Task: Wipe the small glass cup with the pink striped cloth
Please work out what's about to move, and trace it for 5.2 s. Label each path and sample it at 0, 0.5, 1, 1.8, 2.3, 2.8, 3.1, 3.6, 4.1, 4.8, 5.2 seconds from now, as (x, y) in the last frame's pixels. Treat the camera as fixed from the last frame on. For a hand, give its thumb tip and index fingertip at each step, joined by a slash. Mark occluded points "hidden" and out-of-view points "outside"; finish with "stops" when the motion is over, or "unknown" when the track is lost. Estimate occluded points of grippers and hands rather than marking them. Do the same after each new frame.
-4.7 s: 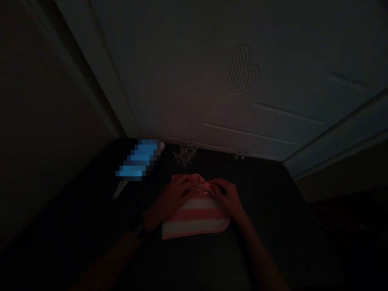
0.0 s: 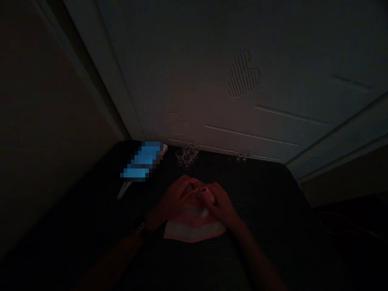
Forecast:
pink striped cloth: (195, 214) (195, 216) (195, 214) (195, 212) (197, 210) (206, 203) (202, 206) (202, 206) (202, 208) (200, 204) (198, 204)
left hand: (197, 190)/(199, 188) (201, 194)/(203, 188) (200, 192)/(198, 192) (198, 187)/(201, 174) (195, 186)/(197, 181) (195, 191)/(197, 185) (198, 193)/(201, 183) (198, 194)/(202, 191) (201, 203)/(199, 197) (197, 194)/(199, 195) (195, 194)/(198, 196)
right hand: (204, 197)/(200, 191) (204, 197)/(203, 194) (201, 198)/(204, 180) (206, 193)/(205, 188) (216, 187)/(213, 187) (227, 179)/(224, 178) (209, 191)/(208, 187) (212, 189)/(212, 190) (213, 187)/(212, 186) (206, 195)/(204, 190) (204, 196)/(200, 195)

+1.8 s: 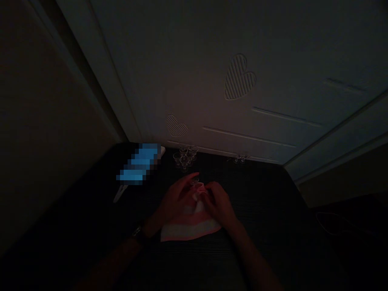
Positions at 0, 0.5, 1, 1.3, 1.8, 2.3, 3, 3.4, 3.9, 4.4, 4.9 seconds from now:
pink striped cloth: (193, 215) (195, 212) (205, 205) (200, 209) (200, 209) (200, 210) (198, 206) (196, 206) stops
small glass cup: (196, 185) (193, 191) (198, 191) (196, 190) stops
left hand: (196, 189)/(199, 176) (193, 188)/(195, 183) (193, 193)/(195, 187) (196, 195)/(199, 185) (196, 196)/(200, 194) (199, 206)/(197, 199) (195, 196)/(197, 198) (193, 196)/(196, 198) (194, 195)/(195, 197) (192, 193)/(194, 194) (193, 196)/(197, 196)
right hand: (204, 195)/(203, 191) (214, 189)/(211, 189) (225, 181)/(222, 180) (208, 193)/(206, 189) (210, 191)/(210, 192) (212, 190)/(210, 188) (204, 198)/(202, 192) (202, 198)/(197, 197) (200, 200)/(197, 195) (200, 200)/(201, 201) (209, 191)/(207, 193)

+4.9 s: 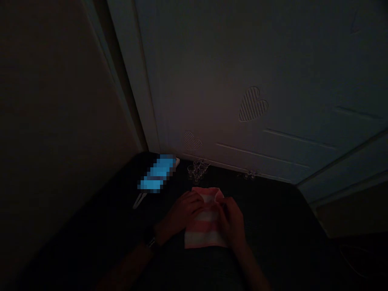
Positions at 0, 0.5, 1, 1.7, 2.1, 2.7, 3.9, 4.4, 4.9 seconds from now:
right hand: (220, 207)/(218, 208) (214, 211)/(209, 207) (220, 206)/(215, 202) (224, 204)/(219, 199) (225, 204)/(221, 202) (213, 211)/(210, 210) (220, 207)/(216, 206) (224, 202)/(221, 202) (226, 202)/(223, 203)

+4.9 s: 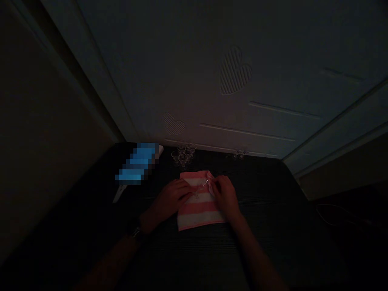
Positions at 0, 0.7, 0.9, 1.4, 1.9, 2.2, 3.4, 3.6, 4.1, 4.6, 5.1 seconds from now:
left hand: (192, 195)/(198, 192) (190, 189)/(196, 188) (191, 189)/(197, 184) (191, 189)/(196, 181) (189, 187)/(193, 180) (190, 188)/(193, 178) (192, 187)/(192, 175) (193, 188)/(192, 180) (193, 188)/(193, 176) (191, 188)/(192, 180) (190, 186)/(194, 177)

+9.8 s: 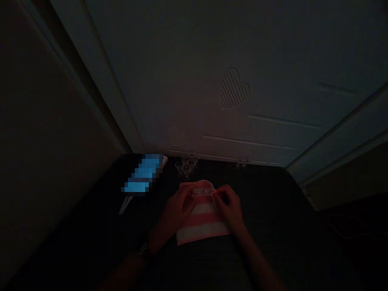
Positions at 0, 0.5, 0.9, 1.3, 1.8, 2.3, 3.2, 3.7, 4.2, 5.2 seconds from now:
small glass cup: (202, 192) (203, 192) (202, 193) (202, 193) (189, 193) (192, 195) (196, 198) stops
right hand: (216, 194)/(216, 196) (216, 194)/(216, 196) (215, 194)/(216, 196) (215, 195)/(216, 197) (216, 193)/(216, 196) (215, 195)/(215, 197) (208, 206)/(202, 199) stops

